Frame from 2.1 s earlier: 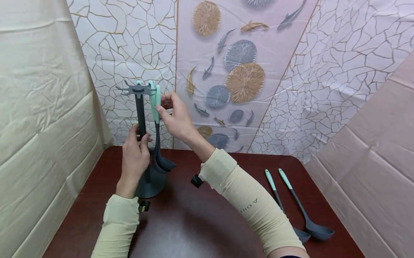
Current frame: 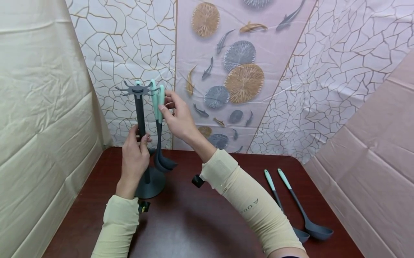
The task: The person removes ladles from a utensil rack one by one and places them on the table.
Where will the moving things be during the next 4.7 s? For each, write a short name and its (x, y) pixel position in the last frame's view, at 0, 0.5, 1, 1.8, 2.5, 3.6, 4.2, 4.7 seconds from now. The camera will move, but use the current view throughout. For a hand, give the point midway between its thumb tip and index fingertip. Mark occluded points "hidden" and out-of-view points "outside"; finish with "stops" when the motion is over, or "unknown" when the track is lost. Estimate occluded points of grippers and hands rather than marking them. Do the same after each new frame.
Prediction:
gray ladle with mint handle: (160, 129) (158, 131) (157, 135) (165, 136) (168, 137) (176, 137) (181, 139) (188, 141)
right hand: (164, 100) (163, 100) (162, 106) (167, 106) (170, 108) (177, 108) (179, 110) (186, 110)

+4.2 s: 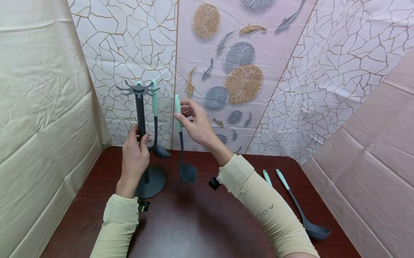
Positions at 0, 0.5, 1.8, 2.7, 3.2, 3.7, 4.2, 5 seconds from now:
gray ladle with mint handle: (181, 139) (188, 140) (199, 149) (210, 154) (216, 158) (222, 161) (229, 166) (238, 171)
right hand: (180, 110) (186, 110) (198, 117) (209, 122) (214, 126) (221, 131) (227, 134) (236, 140)

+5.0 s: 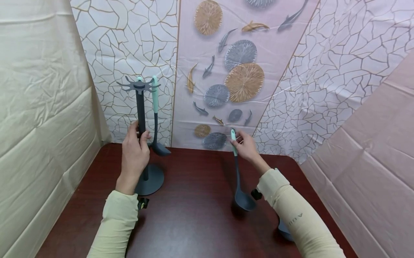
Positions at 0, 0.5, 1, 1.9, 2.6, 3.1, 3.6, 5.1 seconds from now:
gray ladle with mint handle: (237, 170) (241, 173) (245, 177) (252, 183) (254, 186) (256, 189) (256, 194) (257, 200)
right hand: (235, 139) (239, 141) (243, 145) (249, 152) (251, 155) (252, 158) (250, 164) (252, 173)

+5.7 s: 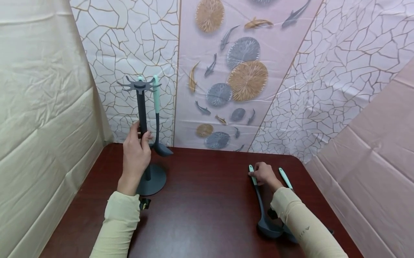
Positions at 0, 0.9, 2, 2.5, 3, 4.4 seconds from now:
right hand: (255, 174) (255, 172) (252, 153) (250, 151) (246, 147) (222, 140)

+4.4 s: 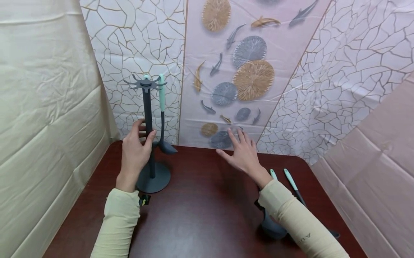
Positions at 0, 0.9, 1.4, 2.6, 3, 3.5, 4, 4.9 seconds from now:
gray ladle with mint handle: (162, 117) (162, 117) (162, 117) (166, 118) (170, 121) (172, 122) (175, 122) (188, 120)
right hand: (227, 139) (209, 129) (199, 115) (171, 94) (174, 95) (174, 96) (174, 95) (190, 94)

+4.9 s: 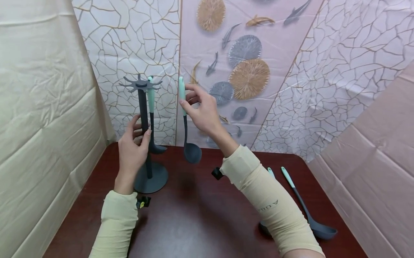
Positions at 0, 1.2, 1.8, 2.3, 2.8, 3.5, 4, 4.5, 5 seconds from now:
gray ladle with mint handle: (185, 120) (200, 123) (206, 125) (212, 125) (220, 129) (229, 137) (231, 142) (233, 146) (236, 151)
right hand: (186, 94) (204, 93) (211, 94) (215, 95) (224, 98) (234, 104) (235, 109) (237, 112) (239, 118)

